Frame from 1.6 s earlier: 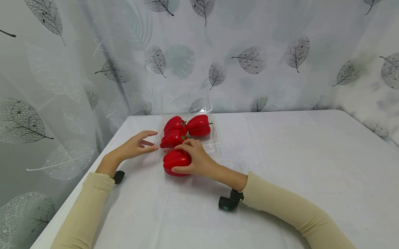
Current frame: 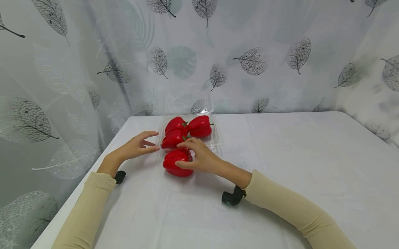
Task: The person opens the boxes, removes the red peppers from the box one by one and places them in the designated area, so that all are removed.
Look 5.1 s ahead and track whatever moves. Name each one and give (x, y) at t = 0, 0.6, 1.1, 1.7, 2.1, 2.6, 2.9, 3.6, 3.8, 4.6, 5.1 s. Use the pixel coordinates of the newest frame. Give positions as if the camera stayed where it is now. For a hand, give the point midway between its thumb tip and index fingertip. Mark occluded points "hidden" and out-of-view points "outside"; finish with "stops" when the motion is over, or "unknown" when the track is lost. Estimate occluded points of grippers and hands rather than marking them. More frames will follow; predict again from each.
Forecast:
right hand: (179, 156) (180, 153) (182, 150) (182, 147) (181, 145) (183, 141) (183, 140) (183, 140) (182, 140) (181, 138) (180, 136)

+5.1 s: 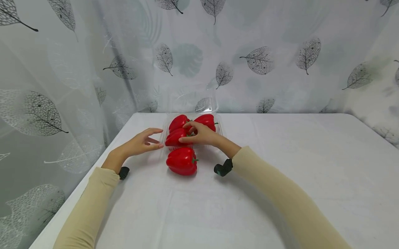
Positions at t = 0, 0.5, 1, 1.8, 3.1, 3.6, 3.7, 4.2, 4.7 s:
right hand: (184, 134) (184, 135) (183, 135) (184, 134) (186, 131) (187, 128) stops

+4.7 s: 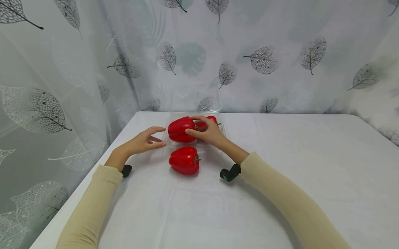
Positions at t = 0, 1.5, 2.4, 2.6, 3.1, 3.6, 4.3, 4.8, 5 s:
red bell pepper: (183, 131) (190, 130) (194, 133) (195, 134) (198, 137) (203, 137) (208, 140) (213, 143) (214, 145)
right hand: (191, 124) (200, 125) (204, 129) (205, 129) (208, 132) (214, 132) (219, 134) (223, 137) (224, 139)

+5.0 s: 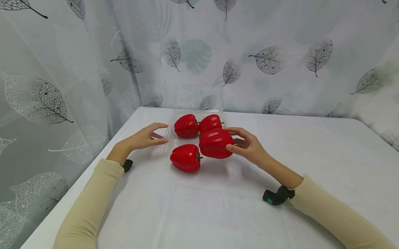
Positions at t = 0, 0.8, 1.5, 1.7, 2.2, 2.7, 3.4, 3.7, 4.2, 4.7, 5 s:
red bell pepper: (216, 144) (219, 152) (219, 156) (218, 156) (215, 158) stops
right hand: (228, 138) (229, 147) (229, 150) (228, 151) (224, 153) (224, 151) (225, 151) (226, 150) (228, 148) (232, 145) (234, 142)

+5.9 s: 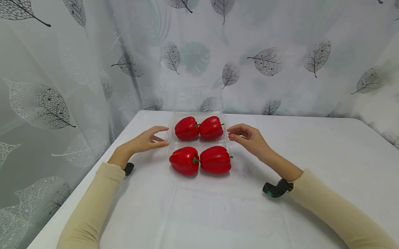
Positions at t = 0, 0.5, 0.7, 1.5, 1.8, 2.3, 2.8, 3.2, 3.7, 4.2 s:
right hand: (231, 134) (228, 131) (227, 129) (224, 124) (221, 123) (219, 123) (216, 124) (215, 126) (214, 128) (214, 130)

